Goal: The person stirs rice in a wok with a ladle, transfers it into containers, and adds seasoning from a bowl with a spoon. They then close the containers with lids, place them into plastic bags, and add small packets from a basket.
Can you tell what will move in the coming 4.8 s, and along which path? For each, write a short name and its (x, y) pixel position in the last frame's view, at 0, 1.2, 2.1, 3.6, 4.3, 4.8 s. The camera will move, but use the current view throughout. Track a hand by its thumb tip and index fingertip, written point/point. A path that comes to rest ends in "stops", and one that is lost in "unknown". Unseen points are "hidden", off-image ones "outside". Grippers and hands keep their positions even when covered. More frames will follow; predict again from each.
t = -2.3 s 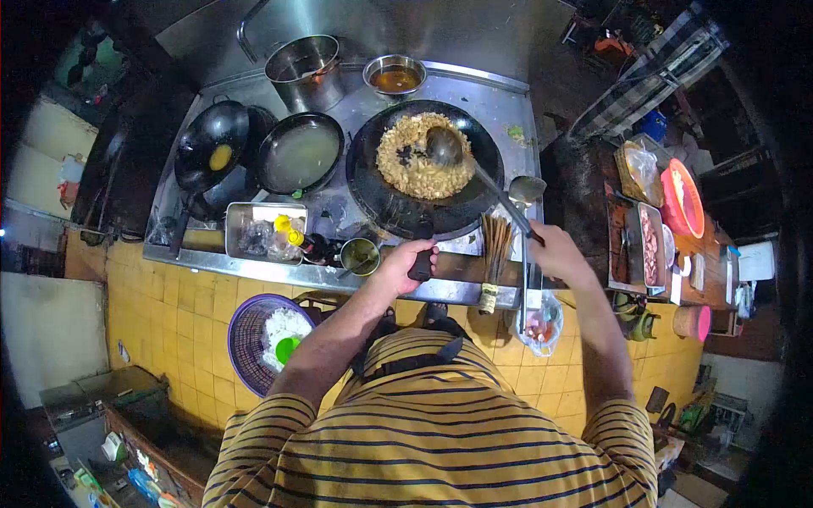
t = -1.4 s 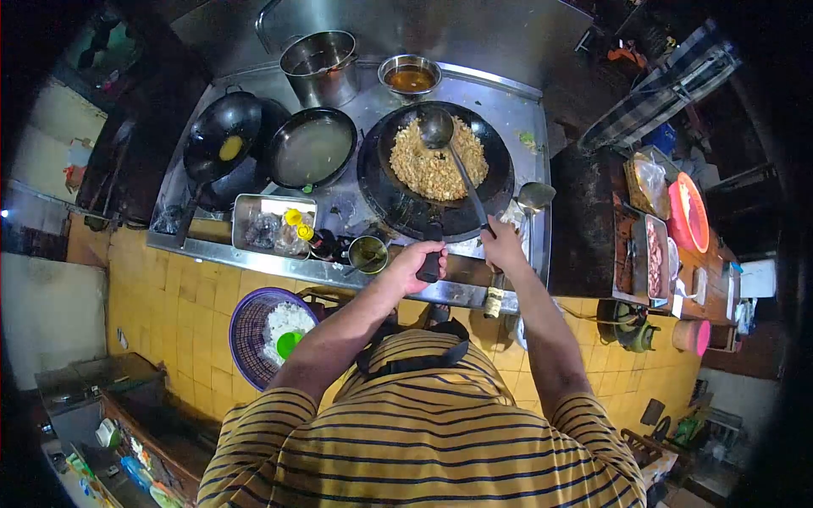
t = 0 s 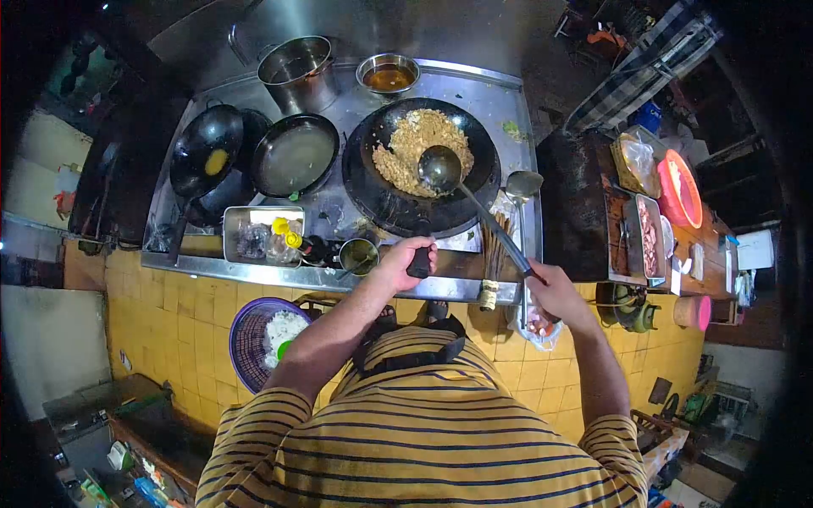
black wok with fried rice: (427, 155) (419, 184) (427, 175) (422, 156) stops
long metal ladle: (474, 202) (462, 219) (477, 198) (467, 191) stops
left hand: (430, 239)/(433, 242) (431, 260)/(429, 265) (420, 298)/(420, 303) (424, 236)/(429, 241) stops
right hand: (529, 280)/(520, 264) (539, 309)/(528, 272) (552, 280)/(543, 248) (521, 262)/(517, 241) stops

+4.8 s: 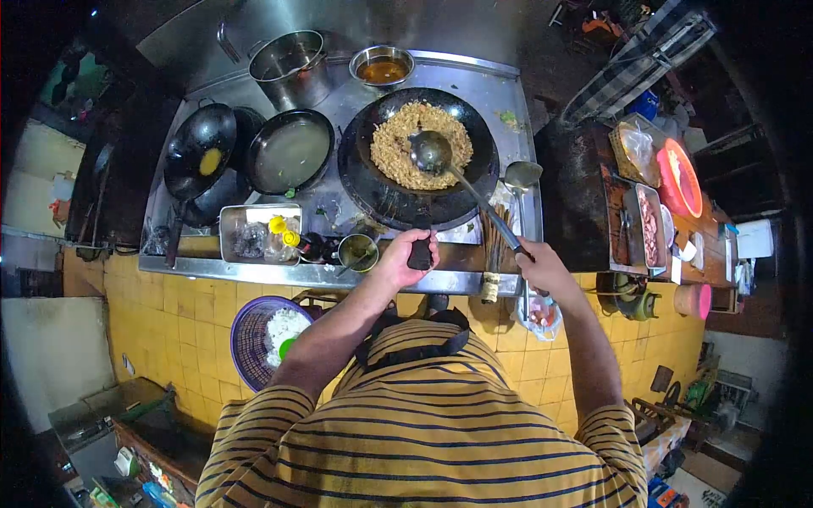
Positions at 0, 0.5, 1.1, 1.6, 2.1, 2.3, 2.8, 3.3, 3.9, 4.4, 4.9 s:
black wok with fried rice: (422, 149) (418, 147) (419, 156) (421, 169) (418, 181) (414, 170) (418, 170) (426, 166) (440, 150) stops
long metal ladle: (466, 184) (492, 175) (475, 196) (463, 228) (467, 233) (460, 242) (464, 222) (474, 224) (474, 217) hidden hidden
left hand: (426, 231)/(432, 233) (426, 231)/(434, 232) (425, 237)/(431, 235) (431, 270)/(427, 274) (420, 320)/(423, 316) (431, 291)/(432, 286) (425, 296)/(428, 296) (418, 305)/(421, 293) (426, 266)/(436, 261) (547, 367)/(542, 358) (632, 402)/(633, 398)
right hand: (520, 257)/(515, 238) (540, 262)/(539, 241) (538, 272)/(532, 241) (547, 317)/(534, 275) (538, 320)/(527, 280) (535, 321)/(525, 281) (525, 314)/(523, 276) (512, 325)/(517, 292) (475, 286)/(481, 263) (550, 442)/(546, 442) (577, 485)/(573, 484)

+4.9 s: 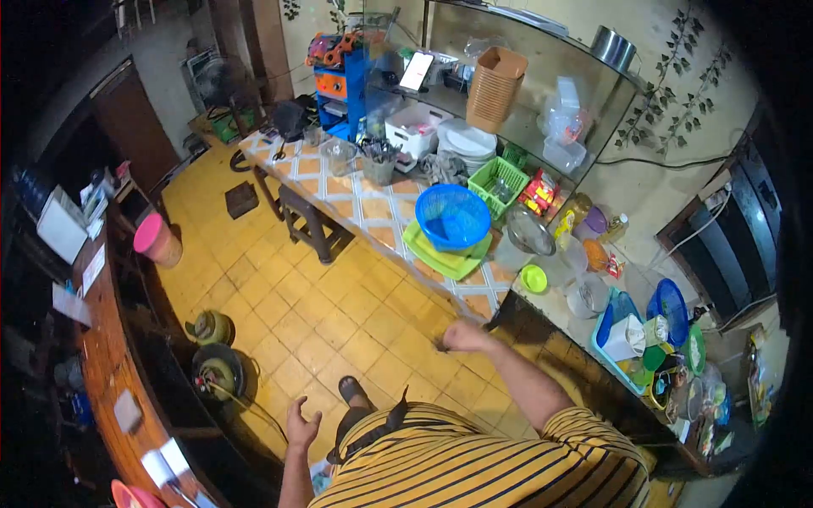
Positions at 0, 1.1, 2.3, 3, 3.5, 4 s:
brown paper food container: hidden hidden (491, 93) (172, 314) (149, 361) (117, 362)
brown paper food container: hidden hidden (472, 52) (160, 257) (121, 310) (102, 325)
left hand: (312, 411)/(304, 401) (290, 298)/(284, 300) (295, 213)/(294, 204) (166, 322)/(157, 330) (139, 364)/(137, 374) (112, 365)/(110, 372)
right hand: (451, 341)/(454, 345) (275, 97)/(278, 104) (463, 59)/(464, 52) (178, 254)/(178, 255) (126, 300)/(129, 300) (103, 317)/(101, 316)

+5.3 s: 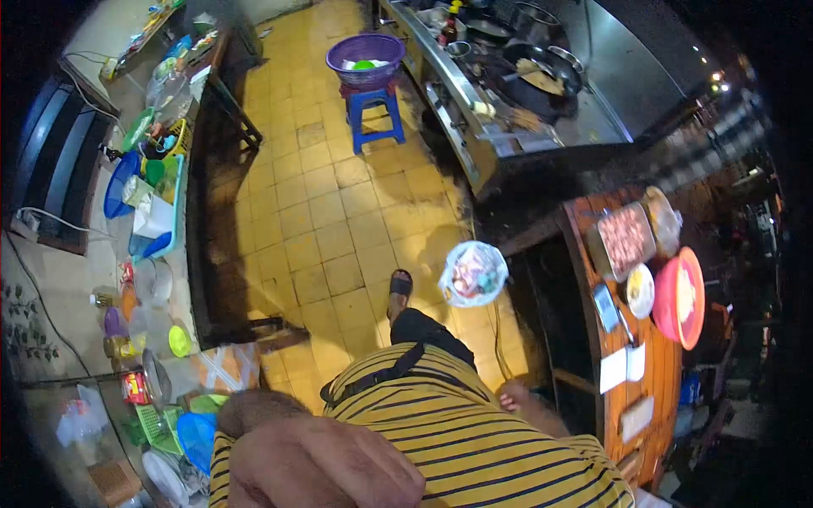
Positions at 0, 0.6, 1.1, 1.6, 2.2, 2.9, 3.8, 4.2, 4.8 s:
black wok with fried rice: (541, 72) (541, 72) (541, 72) (542, 70) (541, 73) (522, 49) (520, 47) (527, 63) (529, 76)
long metal ladle: (523, 76) (523, 76) (523, 76) (530, 67) (534, 59) (502, 23) (511, 45) (514, 57) (531, 76)
left hand: outside outside outside (479, 47)/(480, 55) (495, 58)/(495, 61) (484, 24)/(478, 23) (482, 28)/(476, 25) (482, 46)/(487, 51) (429, 44)/(437, 52)
right hand: (501, 383)/(500, 389) (461, 108)/(464, 108) (481, 75)/(495, 75) (518, 76)/(536, 76) (513, 61)/(524, 65) (491, 17)/(506, 24) (494, 45)/(508, 50) (468, 64)/(485, 65) (460, 76)/(479, 80)

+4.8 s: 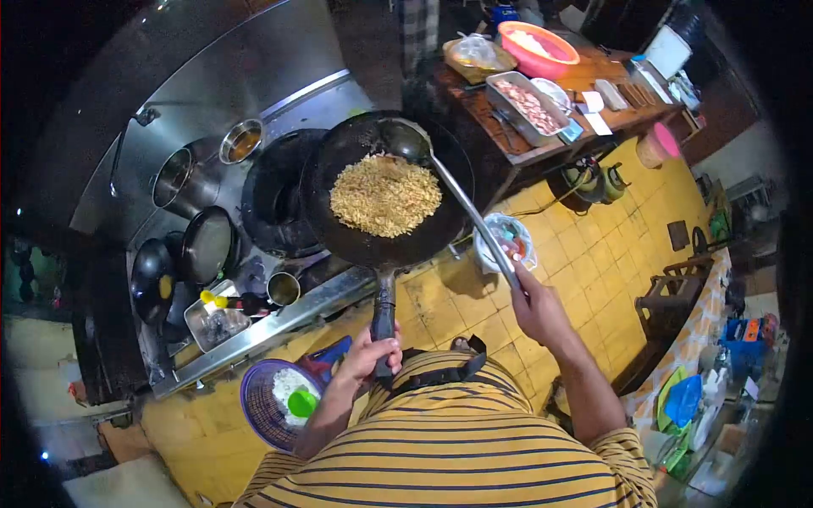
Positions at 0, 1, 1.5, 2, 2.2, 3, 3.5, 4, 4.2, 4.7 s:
black wok with fried rice: (386, 190) (437, 192) (290, 180) (296, 180) (293, 172) stops
long metal ladle: (455, 190) (497, 225) (332, 190) (327, 177) (339, 160) (357, 173) (345, 200) (340, 213) (340, 215) (377, 183)
small metal spoon: (502, 126) (502, 126) (502, 126) (502, 126) (502, 126) (500, 117) (377, 161) (380, 170) (398, 145) (581, 61)
left hand: (396, 342)/(395, 328) (419, 347)/(422, 331) (299, 290)/(302, 284) (298, 255)/(304, 249) (306, 247)/(295, 240) (365, 284)/(364, 279) (343, 310)/(344, 307) (327, 321)/(328, 317) (324, 322)/(329, 317) (343, 272)/(341, 279)
right hand: (517, 291)/(514, 266) (542, 325)/(531, 307) (417, 262)/(408, 257) (380, 234)/(377, 237) (375, 212)/(371, 216) (502, 129)/(505, 127) (398, 153)/(400, 155) (403, 166)/(404, 167) (430, 137)/(429, 138) (585, 82)/(578, 95)

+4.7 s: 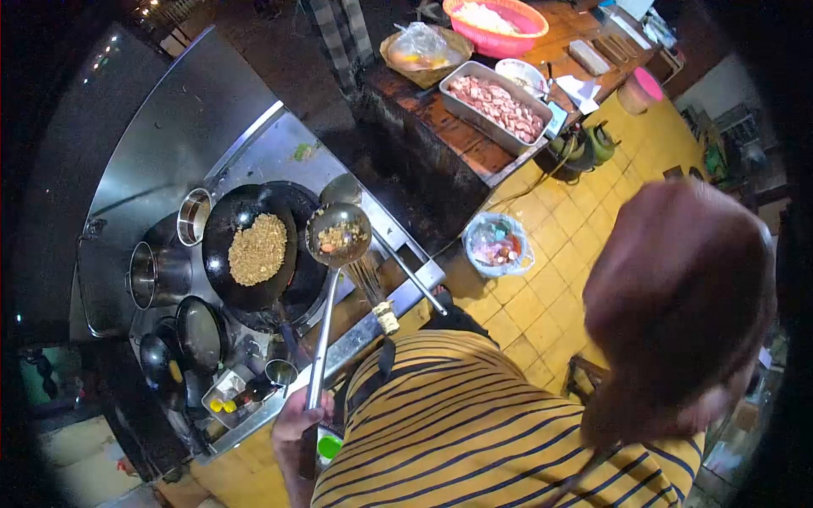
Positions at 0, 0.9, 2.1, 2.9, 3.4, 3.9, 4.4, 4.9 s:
black wok with fried rice: (252, 248) (252, 248) (244, 289) (253, 282) (473, 252) (618, 217) (647, 133) (628, 74)
long metal ladle: (329, 300) (267, 270) (259, 351) (309, 292) (532, 351) (664, 294) (696, 189) (695, 105)
small metal spoon: (574, 480) (465, 136) (465, 136) (465, 136) hidden hidden hidden hidden
left hand: (322, 415)/(324, 405) (315, 292)/(328, 280) (261, 358)/(265, 359) (313, 400)/(311, 389) (491, 415)/(488, 397) (612, 343)/(612, 331) (669, 215)/(664, 210) (677, 134)/(672, 133)
right hand: (603, 364)/(585, 328) (331, 295)/(325, 299) (331, 391)/(307, 354) (384, 369)/(381, 342) (563, 397)/(548, 387) (676, 359)/(666, 344) (719, 251)/(705, 236) (724, 147)/(712, 140)

